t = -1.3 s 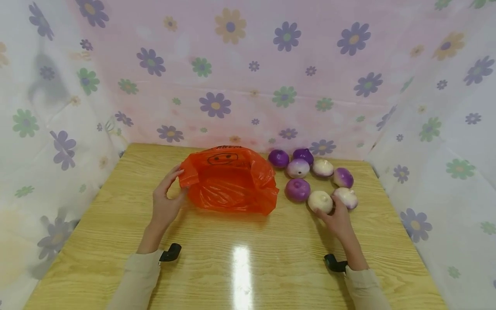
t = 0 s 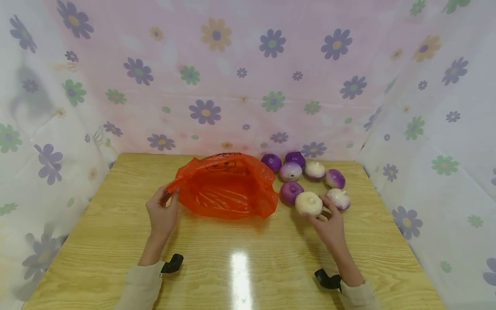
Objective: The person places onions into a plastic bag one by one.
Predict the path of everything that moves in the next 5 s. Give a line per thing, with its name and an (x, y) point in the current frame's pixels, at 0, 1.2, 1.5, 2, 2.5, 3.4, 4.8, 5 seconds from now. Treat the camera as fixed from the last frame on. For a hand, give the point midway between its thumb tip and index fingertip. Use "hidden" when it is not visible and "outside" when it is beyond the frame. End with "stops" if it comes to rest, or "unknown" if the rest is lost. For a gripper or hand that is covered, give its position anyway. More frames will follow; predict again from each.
red plastic bag: (225, 185) (225, 187) (225, 187) (225, 187) (227, 186) (231, 184) (234, 189) (234, 190)
white onion: (308, 204) (285, 208) (271, 212) (256, 210) (244, 210) (232, 204) (223, 192) (223, 190)
right hand: (317, 205) (294, 211) (280, 214) (265, 211) (253, 211) (240, 204) (229, 190) (229, 188)

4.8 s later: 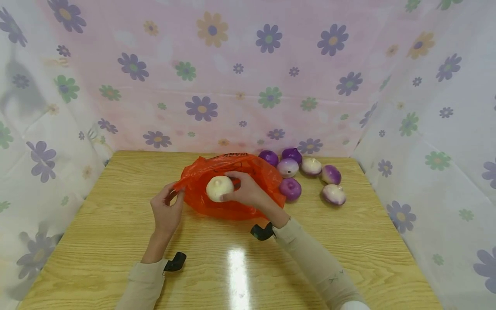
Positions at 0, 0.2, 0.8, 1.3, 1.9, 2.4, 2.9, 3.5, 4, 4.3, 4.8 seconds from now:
right hand: (226, 186) (226, 185) (225, 181) (226, 179) (232, 177) (233, 178) (255, 176) (298, 173) (305, 182) (303, 187) (299, 187)

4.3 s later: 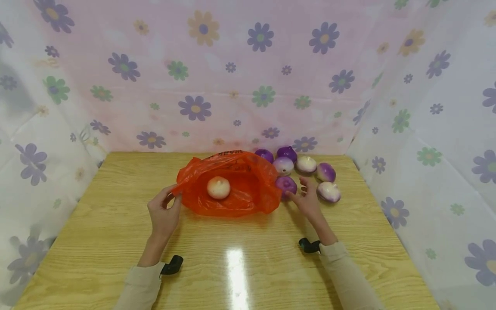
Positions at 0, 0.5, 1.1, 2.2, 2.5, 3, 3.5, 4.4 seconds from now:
purple onion: (286, 187) (287, 185) (290, 182) (288, 180) (282, 180) (268, 188) (251, 192) (223, 176)
right hand: (298, 185) (294, 186) (297, 182) (296, 180) (293, 181) (278, 188) (259, 191) (230, 173)

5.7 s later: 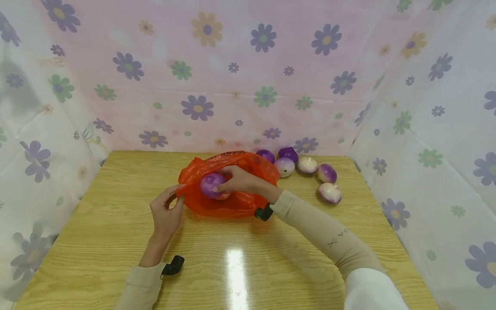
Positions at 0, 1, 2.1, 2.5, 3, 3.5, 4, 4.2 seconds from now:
purple onion: (213, 185) (195, 195) stops
right hand: (217, 183) (222, 179) (271, 172) (309, 173) (342, 185) (344, 194) (341, 194) (339, 193)

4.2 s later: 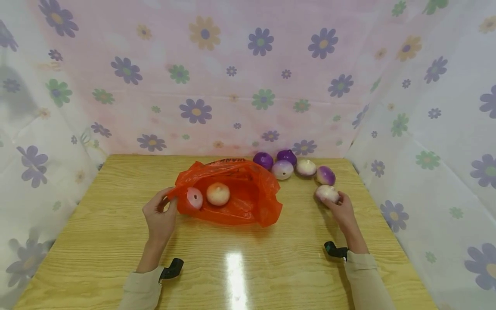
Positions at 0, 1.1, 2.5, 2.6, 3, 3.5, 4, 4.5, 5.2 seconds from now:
white onion with purple base: (327, 195) (315, 196) (258, 202) (254, 202) (243, 202) (231, 195) (219, 191) (215, 182) (217, 178)
right hand: (337, 195) (323, 197) (266, 203) (262, 203) (250, 200) (239, 192) (226, 187) (221, 181) (220, 176)

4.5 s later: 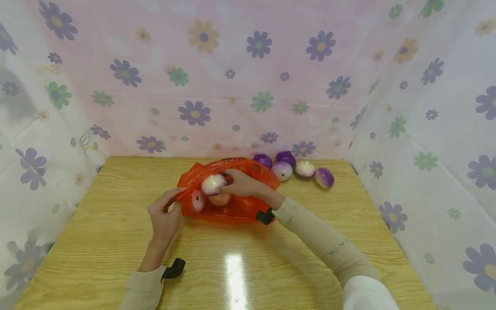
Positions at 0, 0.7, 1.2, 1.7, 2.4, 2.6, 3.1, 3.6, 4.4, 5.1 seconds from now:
white onion with purple base: (214, 184) (216, 180) (213, 181) (205, 181) stops
right hand: (220, 182) (220, 177) (216, 179) (217, 177) (236, 173) (249, 165) (290, 163) (328, 179) (338, 179) (335, 179)

